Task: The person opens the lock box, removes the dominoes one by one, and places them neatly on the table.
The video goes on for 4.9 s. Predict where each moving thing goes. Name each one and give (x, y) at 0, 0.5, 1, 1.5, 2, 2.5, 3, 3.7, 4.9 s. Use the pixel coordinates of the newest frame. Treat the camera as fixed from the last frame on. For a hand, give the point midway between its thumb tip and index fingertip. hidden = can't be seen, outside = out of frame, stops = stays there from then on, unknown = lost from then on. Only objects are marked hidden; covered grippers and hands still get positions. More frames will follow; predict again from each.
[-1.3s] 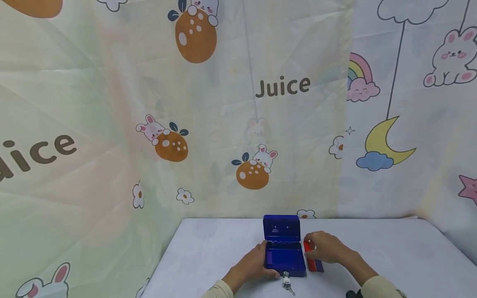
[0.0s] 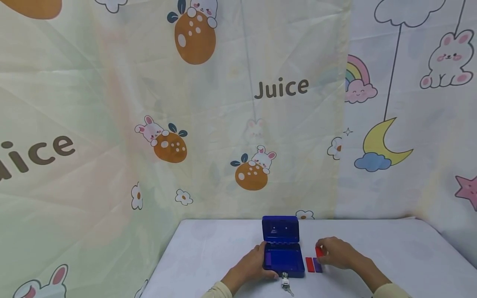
red domino: (319, 252) (322, 255) (324, 258) (325, 261) stops
right hand: (320, 259) (323, 262) (325, 264) (326, 269) (326, 270) (325, 270) (323, 264) (297, 256) (272, 262)

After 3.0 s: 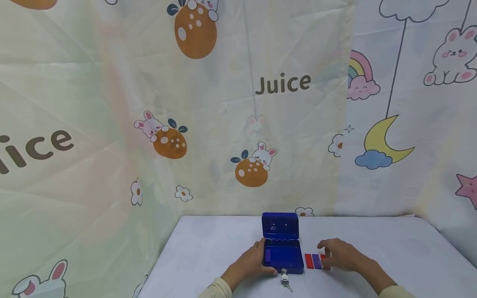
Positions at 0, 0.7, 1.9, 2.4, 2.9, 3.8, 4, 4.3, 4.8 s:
right hand: (322, 261) (296, 253) (272, 258) (271, 258) (270, 257) (271, 258) (273, 257) (275, 257) (279, 258)

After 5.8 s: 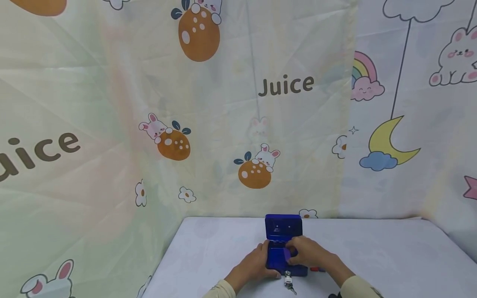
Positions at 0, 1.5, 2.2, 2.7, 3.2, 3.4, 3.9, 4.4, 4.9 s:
purple domino: (288, 254) (302, 254) (309, 255) (316, 256) (322, 257) (326, 258) (332, 260) (337, 263) (337, 264)
right hand: (290, 259) (305, 259) (312, 261) (317, 262) (324, 265) (327, 266) (333, 268) (339, 270) (340, 270)

